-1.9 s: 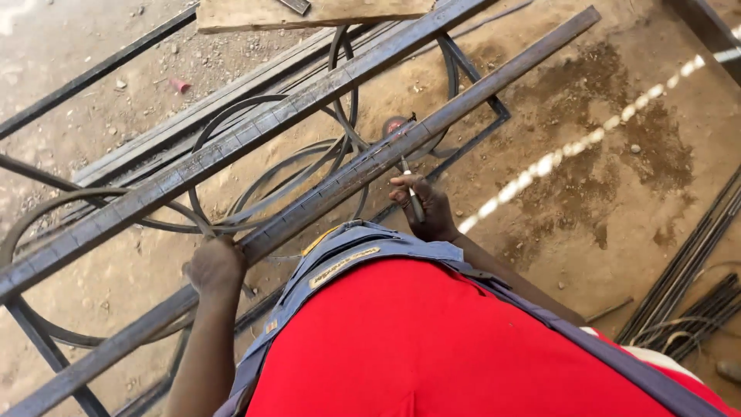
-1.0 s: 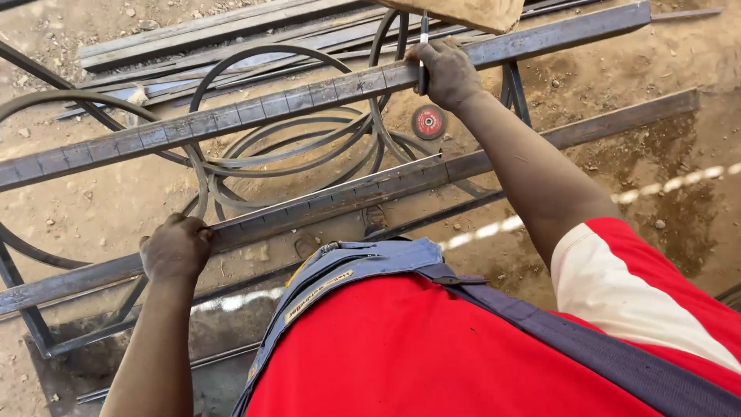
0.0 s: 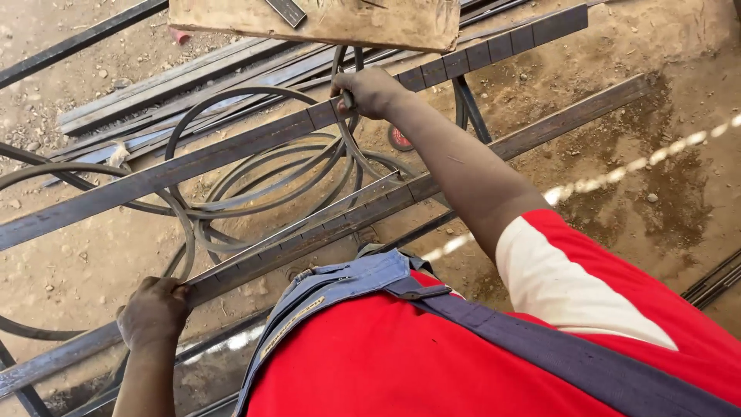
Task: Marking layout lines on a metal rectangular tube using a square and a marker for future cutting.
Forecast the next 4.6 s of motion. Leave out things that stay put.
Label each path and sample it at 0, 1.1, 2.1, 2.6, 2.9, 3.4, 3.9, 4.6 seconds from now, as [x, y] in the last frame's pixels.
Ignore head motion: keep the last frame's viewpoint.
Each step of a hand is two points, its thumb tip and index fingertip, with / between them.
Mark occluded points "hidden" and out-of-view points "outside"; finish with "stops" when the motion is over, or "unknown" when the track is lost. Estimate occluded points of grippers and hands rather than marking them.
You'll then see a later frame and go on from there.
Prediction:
black and white marker: [346, 97] [429, 151] [434, 139] [442, 132] [438, 140] [433, 158] [470, 306] [525, 313]
try square with yellow blade and black handle: [285, 10] [285, 10] [285, 10] [285, 10] outside [290, 223] [280, 224] [383, 208]
teal tape measure: [179, 290] [180, 288] [315, 75] [355, 2] [355, 2] hidden hidden hidden
blue-grey rectangular steel tube with cross lines: [214, 156] [232, 142] stops
left hand: [186, 284]/[182, 283] [186, 288]/[185, 283] [357, 77]/[323, 42] outside [271, 4]/[241, 15] [275, 230]/[264, 214] [260, 242]/[245, 226] [365, 207]/[362, 188]
right hand: [344, 97]/[332, 102] [414, 148]/[420, 139] [418, 136]/[426, 127] [424, 129]/[430, 121] [423, 137]/[427, 132] [426, 151]/[428, 141] [459, 293]/[464, 284] [509, 306]/[510, 295]

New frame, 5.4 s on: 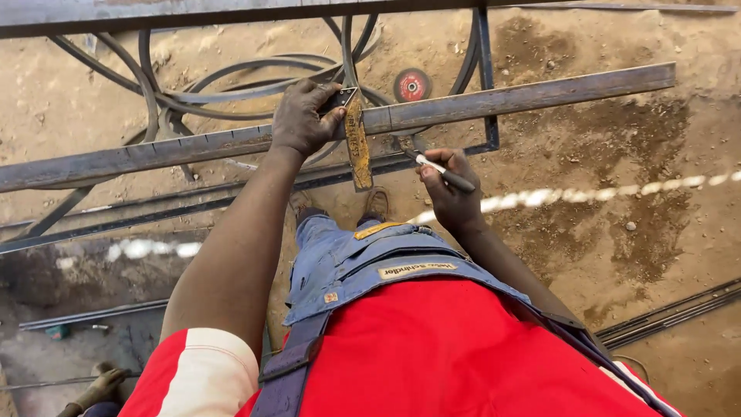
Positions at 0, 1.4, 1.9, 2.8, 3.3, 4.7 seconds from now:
black and white marker: [438, 170] [397, 161] [367, 142] [343, 134] [368, 162] [328, 167]
try square with yellow blade and black handle: [355, 130] [333, 131] [333, 131] [332, 132] [315, 135] [310, 136]
left hand: [342, 111]/[340, 85] [314, 112]/[308, 86] [312, 112]/[309, 86] [312, 111]/[308, 85] [293, 113]/[289, 88] [288, 115]/[282, 90]
right hand: [427, 165]/[426, 154] [393, 165]/[390, 153] [362, 152]/[364, 135] [343, 143]/[341, 125] [366, 170]/[365, 157] [325, 172]/[325, 162]

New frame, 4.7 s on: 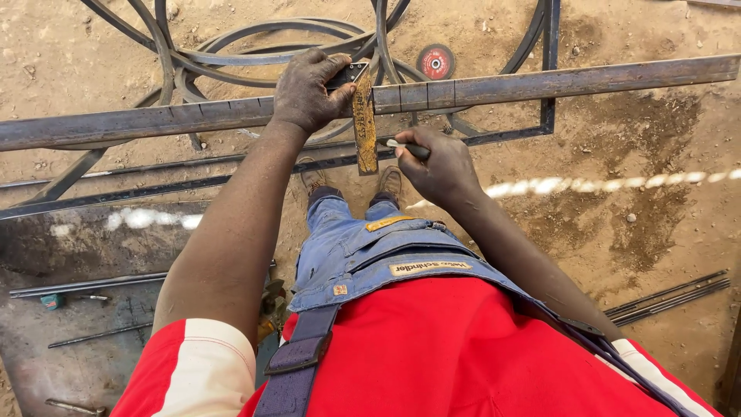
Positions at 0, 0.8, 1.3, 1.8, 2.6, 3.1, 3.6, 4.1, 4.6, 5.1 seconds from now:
black and white marker: [403, 146] [380, 131] [375, 120] [375, 114] [376, 152] [366, 165] [344, 139] [327, 113] [339, 155] [340, 161]
try square with yellow blade and black handle: [364, 111] [333, 111] [333, 112] [334, 111] [335, 115] [304, 117] [304, 119] [304, 118] [304, 119] [279, 121]
left hand: [352, 87]/[348, 60] [319, 90]/[312, 58] [316, 89]/[313, 61] [319, 88]/[315, 61] [321, 91]/[315, 63] [290, 94]/[284, 66] [290, 93]/[286, 68] [290, 95]/[285, 68] [287, 95]/[283, 66] [261, 97]/[256, 70]
right hand: [402, 151]/[399, 140] [379, 138]/[378, 124] [373, 128]/[373, 112] [373, 120]/[372, 105] [375, 159]/[372, 148] [366, 173]/[364, 158] [342, 148]/[342, 130] [323, 120]/[322, 106] [336, 161]/[334, 154] [339, 170]/[338, 154]

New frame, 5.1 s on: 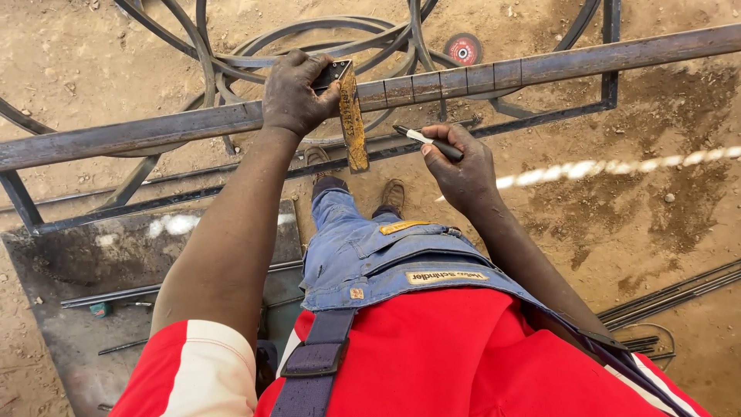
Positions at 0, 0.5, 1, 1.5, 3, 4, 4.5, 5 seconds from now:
black and white marker: [427, 141] [415, 129] [381, 100] [407, 145] [357, 102] [356, 142] [386, 121] [340, 142]
try square with yellow blade and black handle: [350, 109] [349, 109] [349, 110] [330, 111] [320, 112] [319, 112] [283, 113] [289, 118]
left hand: [334, 86]/[329, 59] [333, 85]/[330, 61] [334, 85]/[327, 60] [316, 91]/[307, 60] [304, 90]/[296, 60] [303, 89]/[296, 61] [267, 92]/[261, 66] [268, 95]/[264, 67]
right hand: [427, 150]/[424, 135] [413, 139]/[409, 124] [381, 108]/[377, 95] [405, 153]/[401, 145] [355, 112]/[354, 94] [353, 148]/[350, 138] [383, 128]/[383, 114] [341, 152]/[338, 135]

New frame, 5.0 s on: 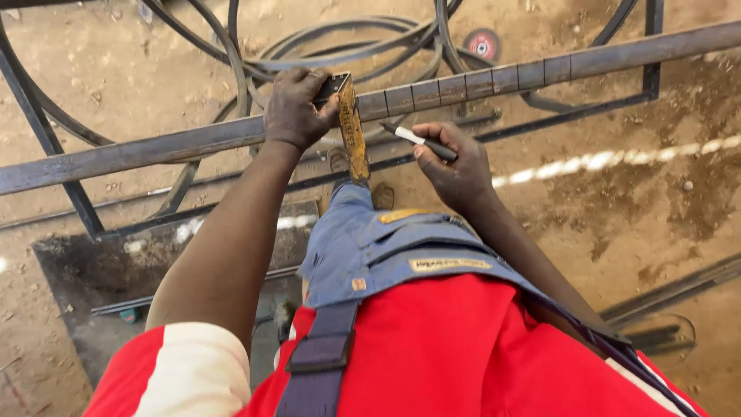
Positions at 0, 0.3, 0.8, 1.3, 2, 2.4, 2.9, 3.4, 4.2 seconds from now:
black and white marker: [418, 140] [410, 149] [401, 132] [384, 114] [411, 159] [387, 160] [371, 141] [358, 119] [363, 152]
try square with yellow blade and black handle: [350, 119] [349, 120] [352, 120] [352, 120] [315, 127] [322, 125] stops
left hand: [332, 97]/[327, 71] [333, 97]/[328, 72] [336, 96]/[328, 69] [337, 96]/[329, 70] [297, 107]/[291, 79] [311, 102]/[299, 76] stops
right hand: [419, 150]/[416, 134] [410, 160]/[407, 142] [400, 142]/[396, 127] [383, 122]/[378, 110] [409, 167]/[406, 153] [387, 167]/[382, 155] [369, 151]/[365, 137] [357, 131]/[355, 113] [361, 159]/[356, 149]

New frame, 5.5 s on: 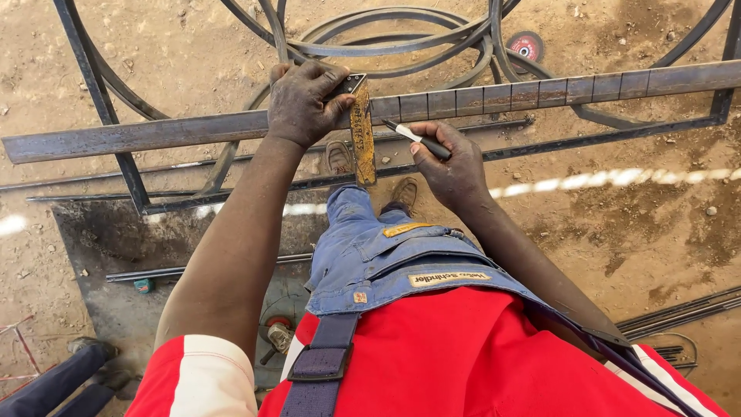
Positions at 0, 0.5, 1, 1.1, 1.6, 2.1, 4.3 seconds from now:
black and white marker: [416, 138] [412, 133] [405, 119] [405, 118] [400, 130] [433, 153] hidden
try square with yellow blade and black handle: [361, 122] [362, 121] [361, 121] [361, 120] [361, 121] [342, 123] [640, 227]
left hand: [353, 97]/[347, 72] [354, 97]/[347, 71] [354, 96]/[347, 69] [356, 98]/[348, 69] [356, 99]/[347, 71] [331, 97]/[326, 73] unknown
right hand: [416, 148]/[409, 134] [412, 144]/[408, 127] [404, 130]/[401, 113] [403, 128]/[401, 111] [398, 138]/[391, 127] [431, 163]/[426, 149] [630, 255]/[631, 248]

